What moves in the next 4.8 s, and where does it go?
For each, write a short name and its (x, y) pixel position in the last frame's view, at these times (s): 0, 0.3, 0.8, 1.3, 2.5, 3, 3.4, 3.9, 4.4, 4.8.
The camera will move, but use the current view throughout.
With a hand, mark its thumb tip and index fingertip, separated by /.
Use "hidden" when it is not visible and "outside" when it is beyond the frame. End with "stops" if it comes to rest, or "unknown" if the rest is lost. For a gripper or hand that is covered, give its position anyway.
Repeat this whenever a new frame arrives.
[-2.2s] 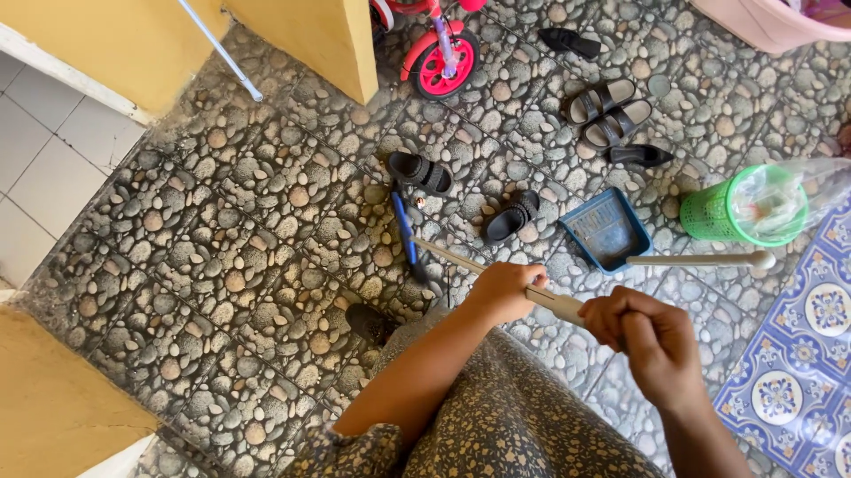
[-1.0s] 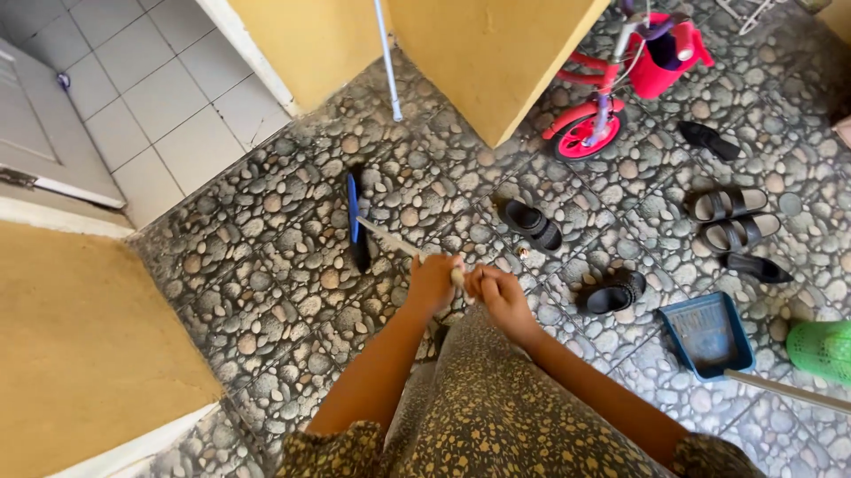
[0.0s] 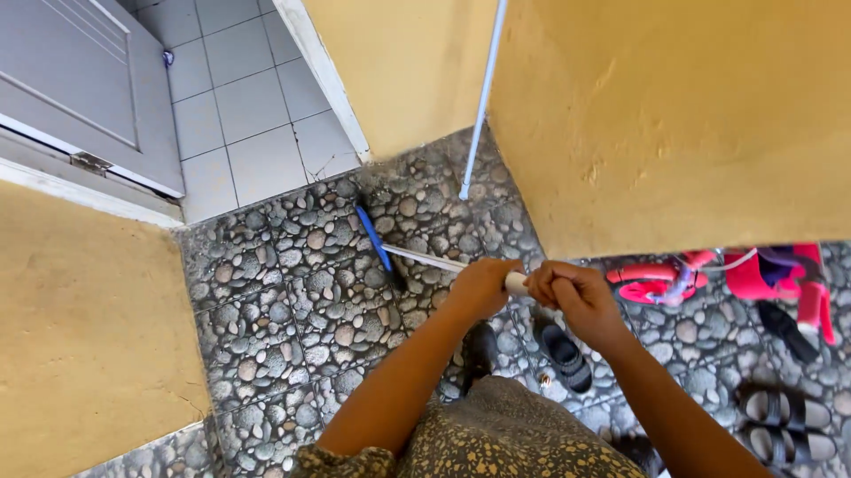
blue broom with black bristles and white handle: (423, 258) (385, 244) (391, 221) (344, 210) (356, 176) (352, 166) (425, 133) (455, 73) (424, 93) (432, 92)
left hand: (507, 287)/(516, 274) (462, 287)/(463, 273) (471, 244)/(480, 231) (433, 244)/(438, 234) (450, 216)/(454, 207) (441, 203)/(440, 191) (502, 163)/(499, 154) (544, 88)/(538, 73) (493, 114)/(494, 103) (503, 119)/(505, 106)
right hand: (553, 279)/(552, 297) (492, 273)/(494, 285) (500, 216)/(492, 228) (445, 190)/(442, 211) (468, 143)/(460, 168) (463, 136)/(459, 159) (524, 91)/(522, 114) outside (525, 16)/(527, 38) (529, 18)/(530, 40)

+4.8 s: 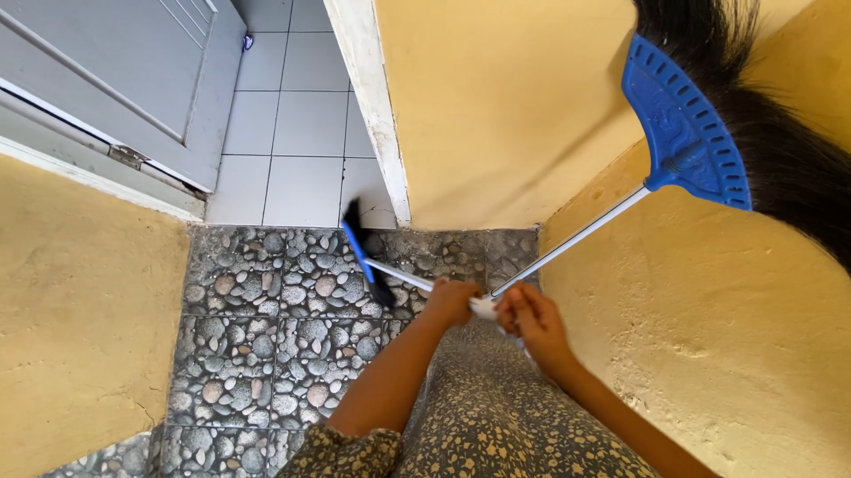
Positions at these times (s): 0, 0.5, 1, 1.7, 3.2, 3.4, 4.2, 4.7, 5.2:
blue broom with black bristles and white handle: (403, 276) (372, 225) (307, 185) (159, 169) outside outside outside outside outside
left hand: (470, 312)/(478, 300) (463, 269)/(470, 239) (392, 230)/(395, 211) (271, 194)/(284, 177) outside outside outside outside outside
right hand: (513, 293)/(504, 312) (500, 226)/(492, 255) (368, 171)/(363, 196) (210, 113)/(217, 140) outside outside outside outside outside

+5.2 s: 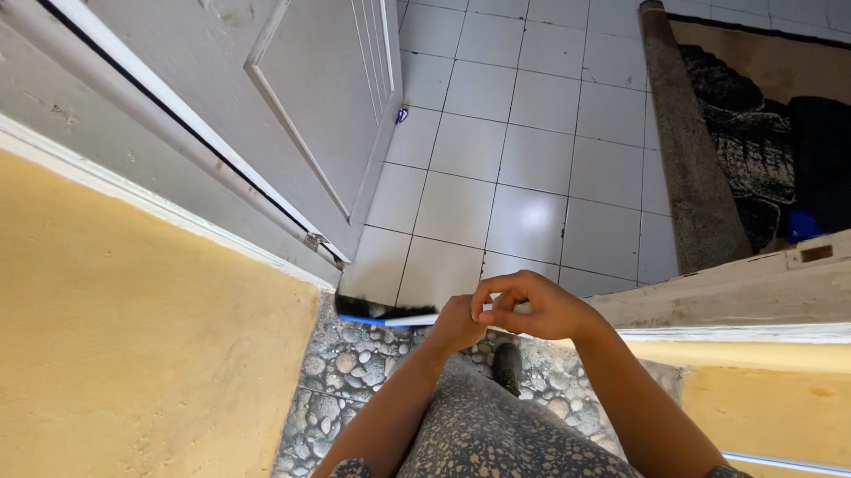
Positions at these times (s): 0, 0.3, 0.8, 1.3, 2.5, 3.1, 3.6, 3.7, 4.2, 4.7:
blue broom with black bristles and white handle: (414, 320) (439, 308) (394, 347) (437, 273) (449, 106) (415, 182) (467, 110) (471, 95) (432, 193) (395, 289)
left hand: (490, 311)/(489, 303) (531, 316)/(537, 301) (481, 333)/(485, 327) (522, 284)/(528, 266) (501, 149)/(497, 142) (465, 185)/(465, 178) (526, 134)/(527, 122) (529, 124)/(528, 109) (488, 196)/(487, 183) (472, 268)/(470, 255)
right hand: (483, 322)/(480, 322) (527, 332)/(516, 323) (477, 313)/(473, 314) (526, 272)/(512, 264) (488, 96)/(483, 96) (448, 101)/(450, 113) (572, 4)/(548, 31) (544, 30)/(539, 43) (494, 118)/(495, 130) (487, 202)/(484, 216)

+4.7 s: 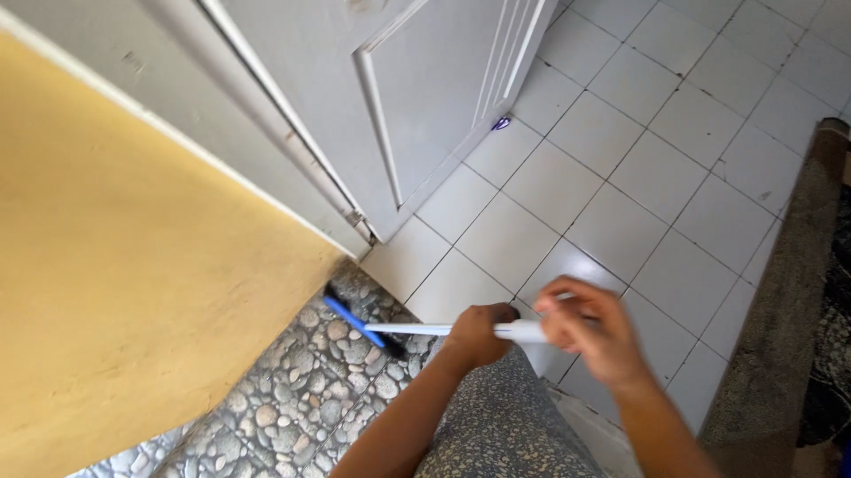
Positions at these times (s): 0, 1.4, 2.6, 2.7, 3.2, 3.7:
blue broom with black bristles and white handle: (415, 328) (565, 226) (775, 188) (779, 198) (734, 166) (776, 151)
left hand: (502, 336)/(507, 322) (630, 289)/(651, 271) (793, 268)/(803, 254) (780, 276)/(812, 260) (751, 244)/(763, 233) outside
right hand: (551, 303)/(540, 313) (746, 238)/(726, 229) outside outside outside outside

